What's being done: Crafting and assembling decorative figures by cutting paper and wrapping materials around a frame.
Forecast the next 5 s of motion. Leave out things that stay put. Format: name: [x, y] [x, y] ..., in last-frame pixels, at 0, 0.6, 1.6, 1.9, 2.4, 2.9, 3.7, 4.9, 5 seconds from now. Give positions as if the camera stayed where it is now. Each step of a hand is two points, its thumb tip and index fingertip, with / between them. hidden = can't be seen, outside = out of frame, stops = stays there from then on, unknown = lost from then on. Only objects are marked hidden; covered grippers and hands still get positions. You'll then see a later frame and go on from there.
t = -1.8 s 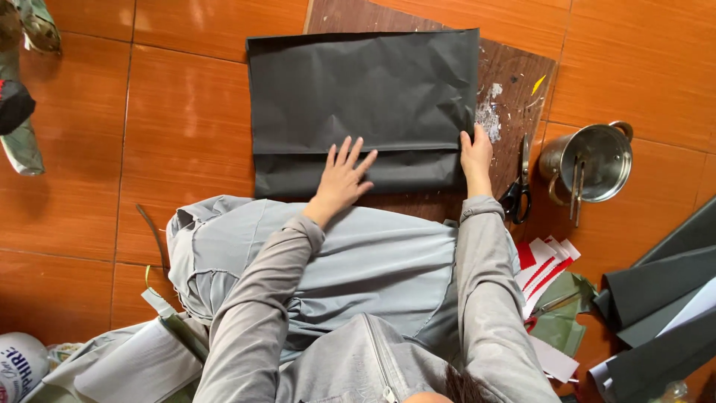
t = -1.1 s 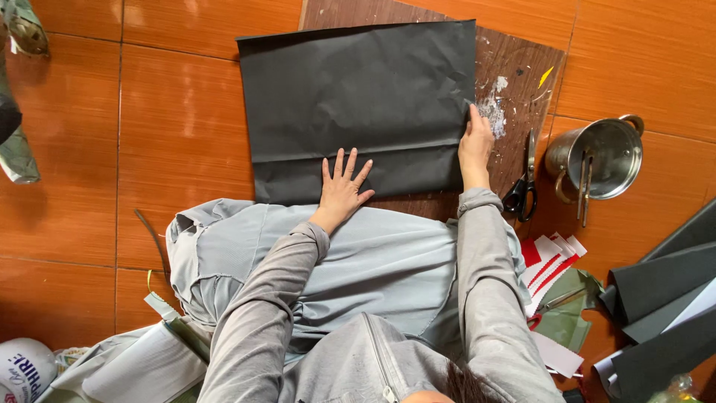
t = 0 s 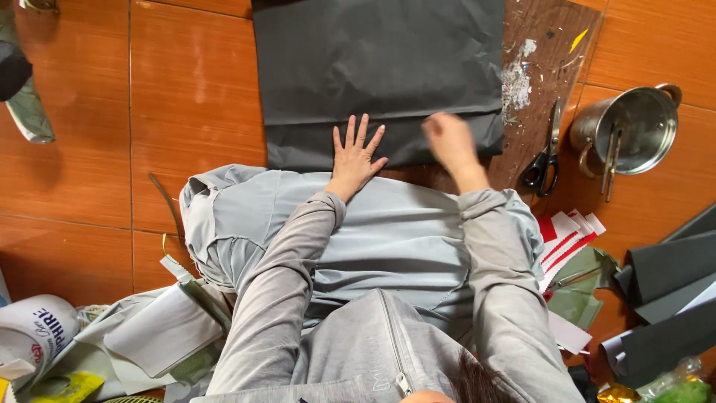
large black paper sheet: [380, 76] [372, 83] [372, 70] [379, 57] [372, 55] [413, 24] [377, 50] stops
left hand: [387, 160]/[383, 125] [358, 175]/[365, 132] [253, 82]/[245, 85] [255, 57]/[255, 66] [248, 44]/[251, 52] [260, 37]/[252, 45] [270, 58]/[264, 59] [377, 90]/[383, 62] [373, 92]/[381, 63]
right hand: [426, 123]/[429, 118] [463, 145]/[465, 161] [493, 57]/[502, 57] [508, 23]/[507, 27] [500, 17]/[500, 24] [506, 37]/[507, 42] [479, 66]/[486, 72] [415, 68]/[421, 60] [381, 77]/[384, 75]

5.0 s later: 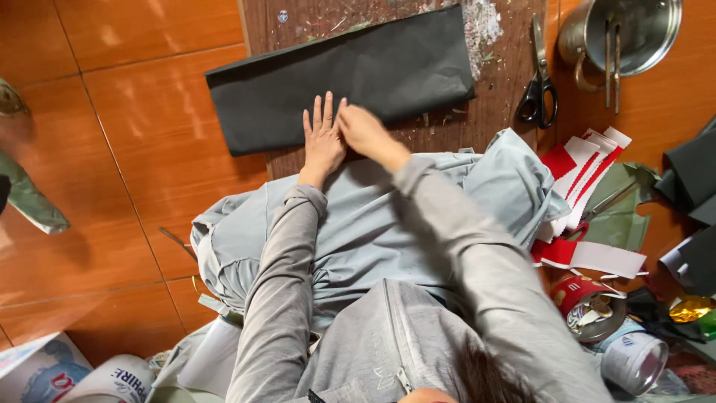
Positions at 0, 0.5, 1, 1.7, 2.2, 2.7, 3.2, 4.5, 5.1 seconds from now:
red-handled scissors: [590, 215] [590, 215] [590, 215] [582, 225] [613, 206] [576, 166] [348, 300] [346, 287] [345, 288]
light gray cloth: [369, 224] [369, 224] [369, 224] [369, 224] [369, 224] [362, 205] [362, 210] [356, 226] [360, 221]
left hand: [345, 129]/[343, 99] [296, 130]/[272, 108] [338, 153]/[328, 136] [425, 333]/[440, 320] [212, 305]/[201, 302] [222, 311]/[230, 308] [259, 344]/[259, 331] [216, 401]/[201, 391] outside
right hand: [347, 116]/[349, 111] [446, 95]/[452, 100] [581, 168]/[580, 164] [551, 225]/[590, 217] [589, 205]/[618, 202] [534, 181]/[558, 153] [352, 309]/[333, 290] [351, 300]/[335, 281] [349, 301]/[334, 279]

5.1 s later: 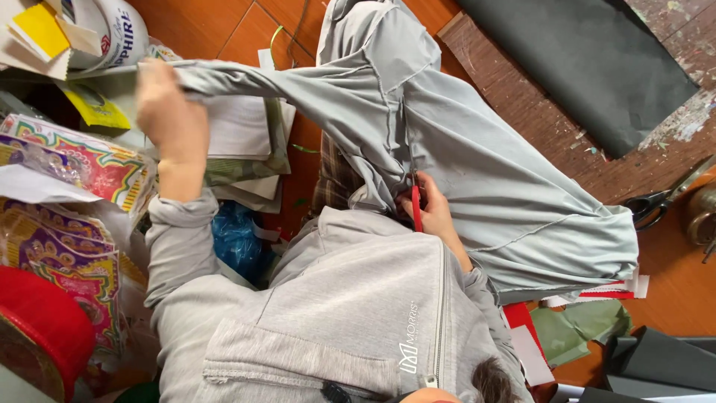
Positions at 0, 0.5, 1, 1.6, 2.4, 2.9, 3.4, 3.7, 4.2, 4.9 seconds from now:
large black paper sheet: [587, 62] [587, 62] [587, 62] [587, 62] [587, 62] [615, 84] [616, 75] stops
red-handled scissors: [415, 190] [413, 186] [416, 189] [403, 189] outside outside [682, 126] [622, 152] [646, 158] [646, 158]
light gray cloth: [459, 168] [457, 156] [451, 158] [444, 174] [481, 181] [481, 181] [481, 181] [472, 191] [479, 196] [462, 189]
left hand: [190, 97]/[175, 85] [337, 145]/[331, 132] [302, 127]/[309, 126] [321, 99]/[321, 94] [583, 62]/[590, 44] [548, 12]/[540, 1] [545, 71]/[533, 66] [497, 168]/[493, 161] [501, 154]/[499, 148] [498, 127]/[496, 123]
right hand: [404, 201]/[411, 176] [399, 199]/[408, 174] [396, 203]/[405, 176] [376, 204]/[374, 179] [585, 181]/[605, 153] [584, 150]/[567, 145] [564, 132]/[544, 134] [548, 139]/[559, 133] [494, 158]/[504, 160] [502, 149]/[510, 154]

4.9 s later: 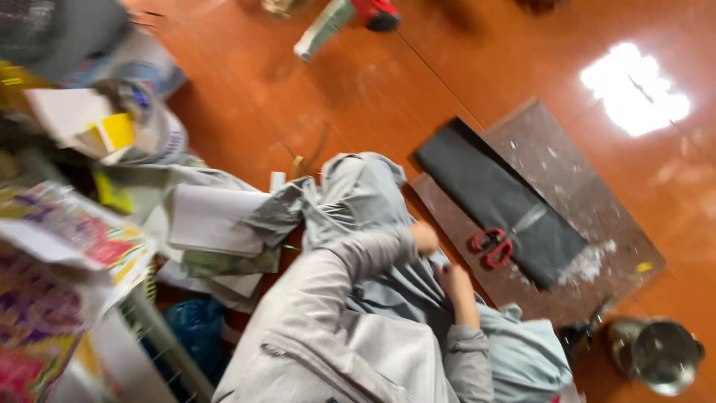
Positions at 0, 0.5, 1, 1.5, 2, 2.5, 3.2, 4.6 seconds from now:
large black paper sheet: [500, 204] [485, 247] [493, 251] [505, 243] [507, 242] [511, 239] [505, 242] [533, 251]
red-handled scissors: [507, 236] [507, 236] [545, 268] [497, 242] [502, 231] [507, 224] [513, 218] [591, 216]
light gray cloth: [403, 285] [417, 295] stops
left hand: [430, 246]/[429, 244] [416, 196]/[407, 186] [430, 196]/[424, 190] [441, 196]/[440, 179] [440, 199]/[442, 177] [439, 205]/[447, 181] [444, 200]/[450, 182] [452, 180]/[456, 182]
right hand: [435, 265]/[443, 271] [488, 301]/[496, 309] [485, 299]/[516, 298] [459, 267]/[429, 262] [454, 250]/[438, 253] [461, 241]/[446, 244] [464, 236]/[454, 248] [510, 265]/[491, 256]

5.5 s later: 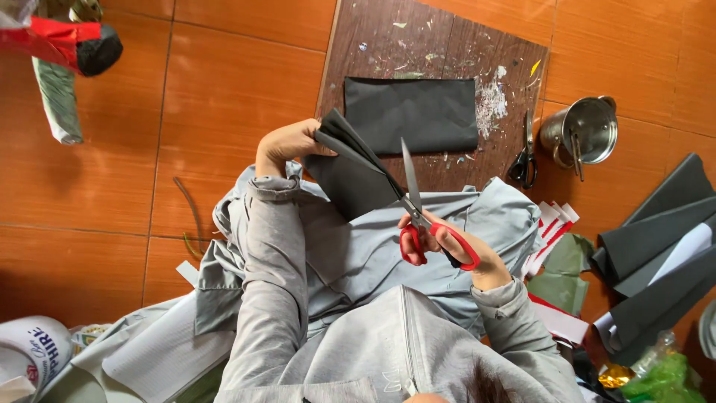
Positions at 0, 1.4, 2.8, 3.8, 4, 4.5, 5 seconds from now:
folded black paper piece: [352, 170] [369, 192] [316, 68] [360, 101] [377, 117] [381, 148] [381, 157]
red-handled scissors: [418, 217] [406, 184] [402, 205] [411, 193] [421, 192] [424, 192] [429, 186]
left hand: [335, 151]/[338, 149] [376, 161]/[367, 161] [302, 91]/[312, 85] [333, 107]/[337, 99] [343, 116]/[347, 111] [353, 132]/[357, 128] [355, 143]/[357, 140]
right hand: [446, 235]/[402, 228] [417, 193]/[411, 184] [406, 227]/[386, 206] [432, 198]/[393, 198] [438, 196]/[400, 191] [444, 186]/[406, 204] [449, 182]/[414, 196]

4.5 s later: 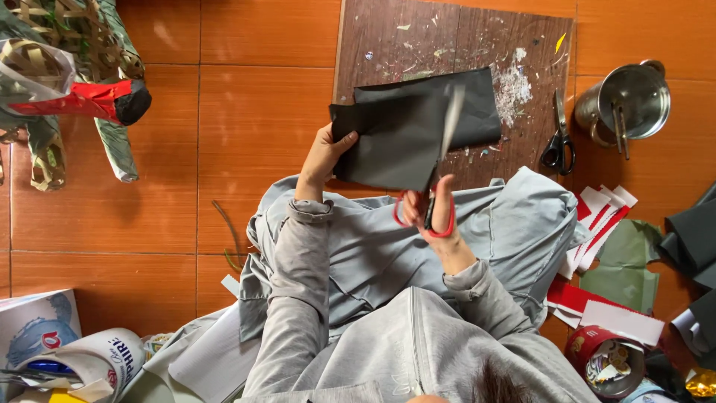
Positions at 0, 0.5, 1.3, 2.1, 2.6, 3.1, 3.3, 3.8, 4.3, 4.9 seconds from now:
large black paper sheet: [464, 103] [464, 103] [464, 103] [382, 43] [400, 53] [411, 80] [418, 98] [427, 116] [420, 132] [447, 151]
folded black paper piece: [387, 143] [389, 152] [265, 120] stops
red-handled scissors: [434, 181] [440, 173] [429, 169] [409, 172] [411, 155] [413, 164] [417, 156] [426, 146] [422, 147] [463, 200]
left hand: [356, 134]/[360, 128] [360, 144]/[363, 140] [319, 126]/[307, 123] [361, 128]/[348, 109] [353, 127]/[340, 101] [357, 132]/[349, 108] [360, 141]/[355, 112] [368, 150]/[368, 116] [364, 133]/[364, 125] [336, 119]/[339, 104]
right hand: [453, 172]/[418, 197] [461, 167]/[427, 187] [437, 160]/[417, 173] [412, 171]/[399, 182] [414, 154]/[401, 168] [414, 163]/[406, 180] [415, 157]/[405, 172] [424, 144]/[412, 163] [418, 144]/[413, 159] [472, 226]/[442, 199]

